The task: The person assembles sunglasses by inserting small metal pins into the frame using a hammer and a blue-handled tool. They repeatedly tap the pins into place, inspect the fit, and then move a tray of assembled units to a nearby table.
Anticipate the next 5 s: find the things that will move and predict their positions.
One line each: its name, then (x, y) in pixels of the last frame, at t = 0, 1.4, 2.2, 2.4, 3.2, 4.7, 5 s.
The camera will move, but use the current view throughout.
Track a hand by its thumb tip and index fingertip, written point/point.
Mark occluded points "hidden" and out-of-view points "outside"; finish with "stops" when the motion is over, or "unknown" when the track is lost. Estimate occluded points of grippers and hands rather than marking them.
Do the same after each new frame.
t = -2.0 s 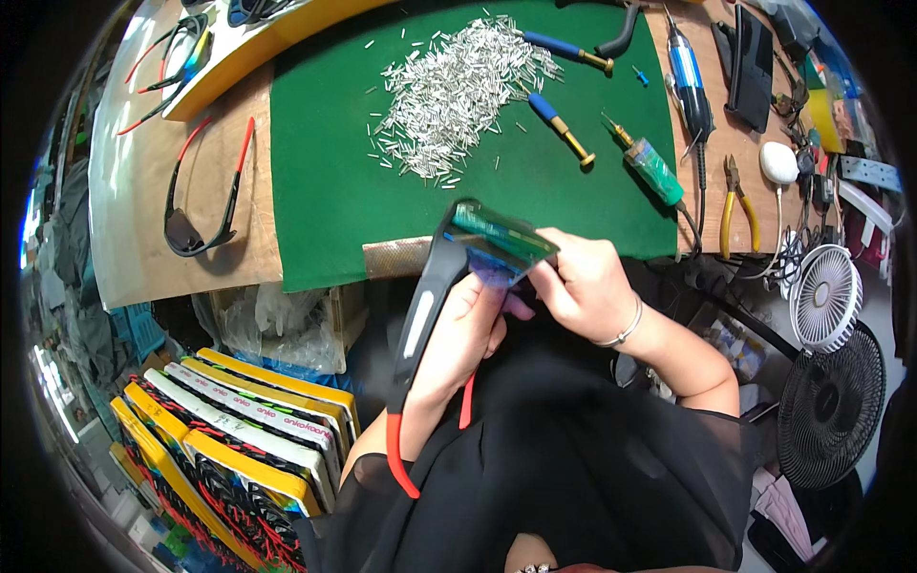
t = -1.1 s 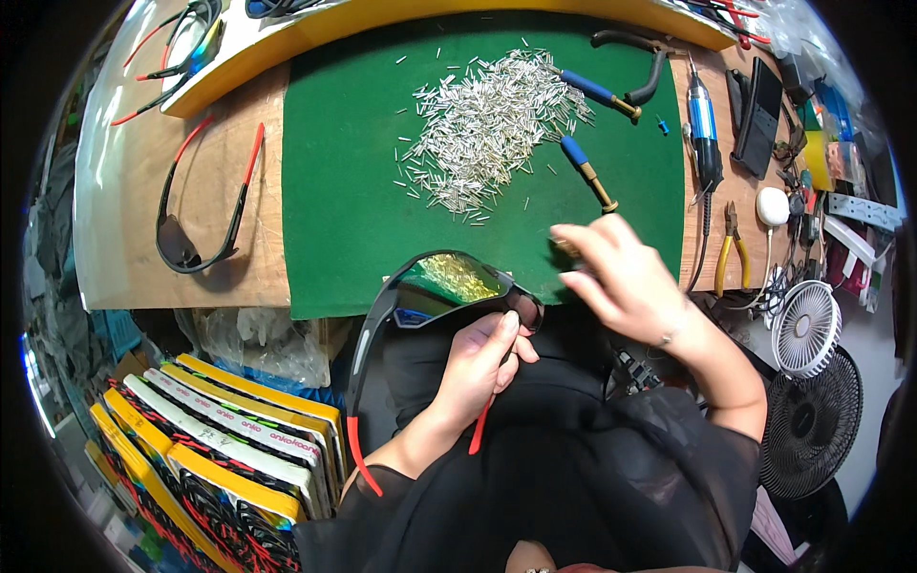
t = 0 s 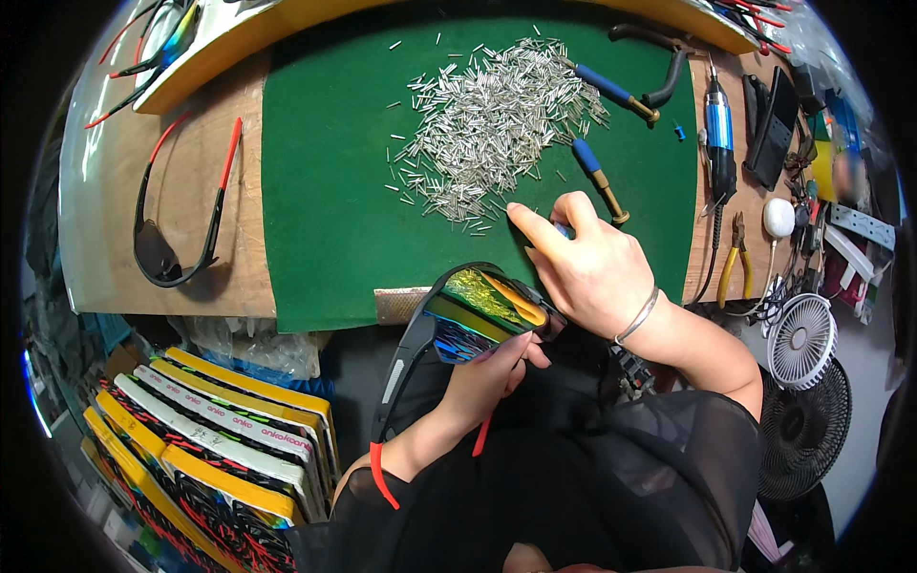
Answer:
black sunglasses with red temple tips: (480, 305) (483, 301) (459, 261) (462, 258) (474, 250) (478, 258) (473, 252)
green electric screwdriver: (562, 233) hidden (643, 347) (586, 348) (592, 343) hidden hidden
left hand: (521, 324)/(537, 342) (524, 318)/(544, 343) (522, 311)/(542, 327) (520, 307)/(540, 326) stops
right hand: (548, 255)/(523, 213) (567, 228)/(553, 183) (632, 359)/(598, 329) (589, 354)/(565, 329) (582, 350)/(561, 322) (581, 337)/(551, 295) (577, 336)/(548, 292)

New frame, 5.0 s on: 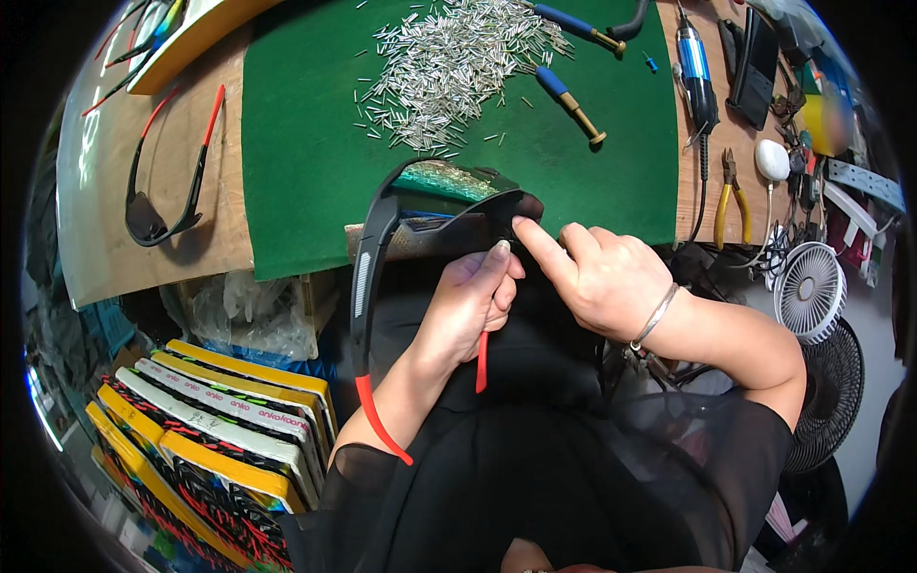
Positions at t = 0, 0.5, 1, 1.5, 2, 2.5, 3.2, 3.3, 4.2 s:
black sunglasses with red temple tips: (447, 192) (455, 180) (395, 174) (591, 224) (521, 176) (126, 284) (152, 201) (158, 207) (166, 42)
black sunglasses with red temple tips: (149, 228) (149, 228) (149, 228) (149, 228) (149, 228) (149, 228) (170, 235) (176, 242) (137, 90)
black sunglasses with red temple tips: (161, 17) (161, 17) (161, 17) (161, 17) (161, 17) (161, 17) (161, 17) (161, 17) outside
black and red sunglasses with rainbow lens: (168, 30) (168, 30) (168, 30) (168, 30) (168, 30) (168, 30) (168, 30) (168, 30) (173, 12)
left hand: (497, 243)/(516, 271) (498, 243)/(516, 273) (480, 254)/(504, 261) (517, 257)/(534, 245) (478, 272)/(460, 220) (138, 294)/(140, 285) (163, 205)/(154, 210) (165, 207)/(155, 215) (195, 20)/(181, 21)
right hand: (561, 271)/(525, 223) (559, 271)/(525, 223) (618, 241)/(601, 180) (549, 217)/(540, 160) (509, 220)/(497, 217) (526, 199)/(514, 190) (513, 193)/(511, 180) (403, 215)/(380, 196) (206, 107)/(194, 63)

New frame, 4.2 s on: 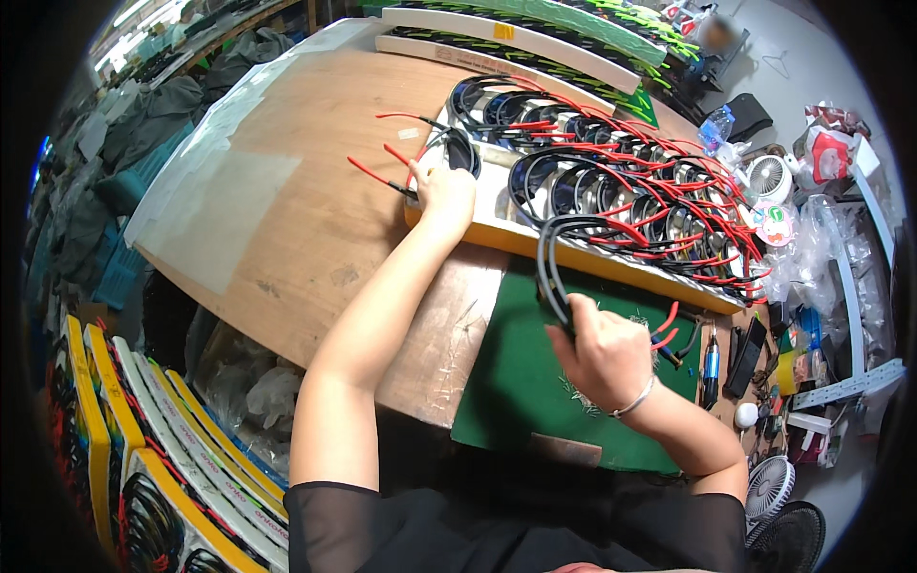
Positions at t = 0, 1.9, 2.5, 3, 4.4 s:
black sunglasses with red temple tips: (461, 150) (631, 486) (644, 502) (621, 533) (594, 499)
black and red sunglasses with rainbow lens: (453, 165) (403, 306) stops
blue and brass hand screwdriver: (652, 394) (652, 394) (652, 394) (652, 394) (628, 468)
left hand: (466, 194)/(452, 180) (558, 482)/(574, 481) (636, 448)/(633, 439) (623, 473)/(626, 469) (603, 465)/(606, 481)
right hand: (555, 332)/(574, 309) (656, 426)/(643, 430) (639, 570)/(635, 549) (638, 476)/(642, 462) (625, 471)/(615, 461)

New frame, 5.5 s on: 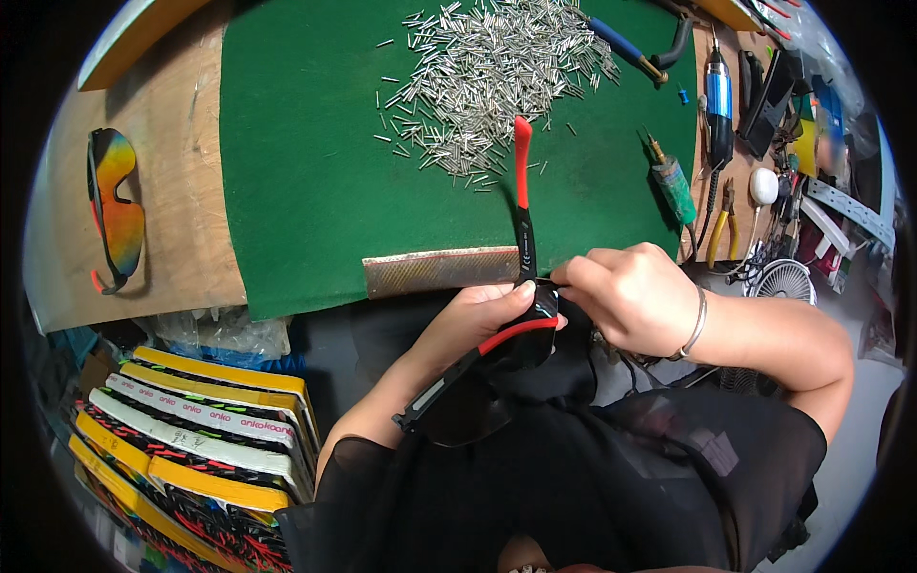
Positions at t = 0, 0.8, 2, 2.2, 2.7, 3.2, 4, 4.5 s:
black sunglasses with red temple tips: (487, 380) (541, 416) (555, 228) (437, 210) (438, 212) (441, 216) (438, 207) (448, 212)
blue and brass hand screwdriver: hidden (603, 274) (626, 416) (715, 256) (585, 281) (573, 284) (581, 280) (570, 273)
left hand: (532, 286)/(556, 300) (569, 311)/(578, 281) (510, 278)/(525, 298) (516, 279)/(535, 292) (515, 273)/(530, 296) (514, 270)/(533, 295) stops
right hand: (578, 299)/(585, 285) (568, 294)/(570, 282) (604, 381)/(616, 348) (711, 264)/(696, 203) (573, 286)/(561, 265) (571, 295)/(575, 275) (573, 285)/(589, 277) (571, 287)/(596, 283)

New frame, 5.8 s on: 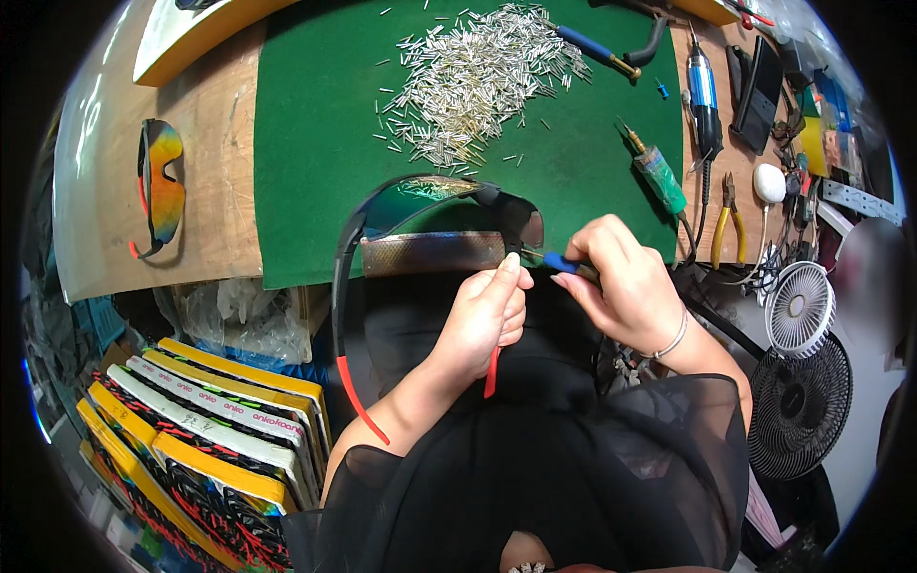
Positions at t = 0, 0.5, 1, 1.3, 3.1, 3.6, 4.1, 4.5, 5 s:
black sunglasses with red temple tips: (441, 203) (449, 199) (455, 195) (454, 196) hidden hidden hidden (461, 191) (461, 209)
blue and brass hand screwdriver: (573, 268) (559, 261) (571, 265) (575, 270) (577, 268) (578, 266) (575, 263) (568, 262) (627, 240)
right hand: (559, 278)/(578, 254) (566, 279)/(583, 254) (555, 280)/(587, 263) (556, 274)/(588, 267) (562, 283)/(587, 259) (568, 275)/(586, 252) (571, 278)/(586, 255) (580, 283)/(588, 251) (586, 279)/(591, 235)

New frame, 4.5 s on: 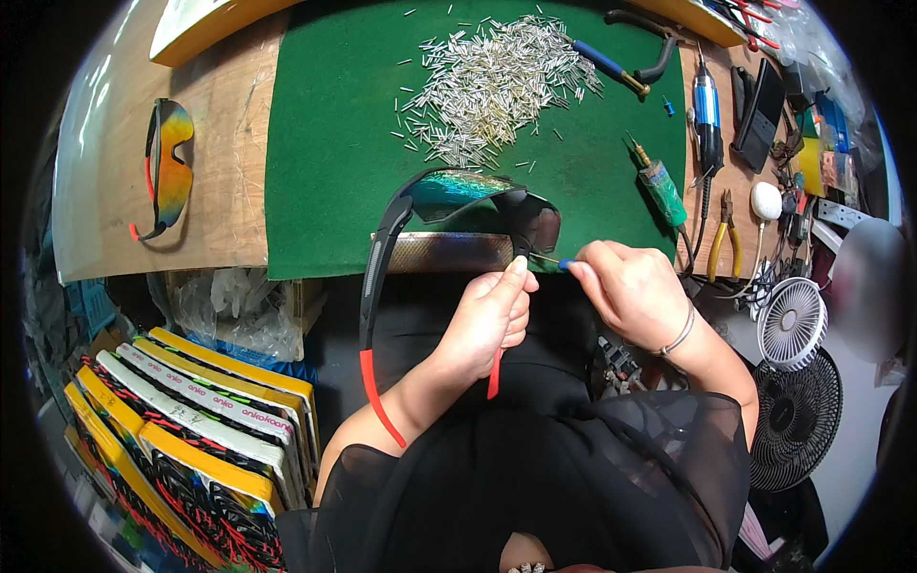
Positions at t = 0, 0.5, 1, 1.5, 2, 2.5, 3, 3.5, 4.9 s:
black sunglasses with red temple tips: (470, 195) (468, 212) (506, 234) (395, 211) (423, 248) (433, 268) (465, 305) (488, 312) (455, 324)
blue and brass hand screwdriver: (572, 266) (631, 246) (604, 261) (602, 195) (586, 127) stops
yellow-handled pliers: (725, 231) (725, 231) (725, 231) (725, 231) (725, 227) (607, 323) (553, 332) (562, 338) (562, 343)
left hand: (518, 259)/(528, 288) (536, 290)/(545, 317) (529, 277)/(542, 291) (475, 244)/(491, 265) (502, 238)/(518, 256) (495, 253)/(514, 270) (456, 272)/(471, 285) (483, 288)/(481, 279) (488, 279)/(499, 294)
right hand: (581, 288)/(590, 258) (590, 283)/(595, 242) (558, 265)/(544, 255) (564, 216)/(565, 175) (713, 227)/(730, 233) (600, 338)/(623, 271) (531, 343)/(530, 304) (525, 339)/(524, 299) (544, 364)/(544, 336)

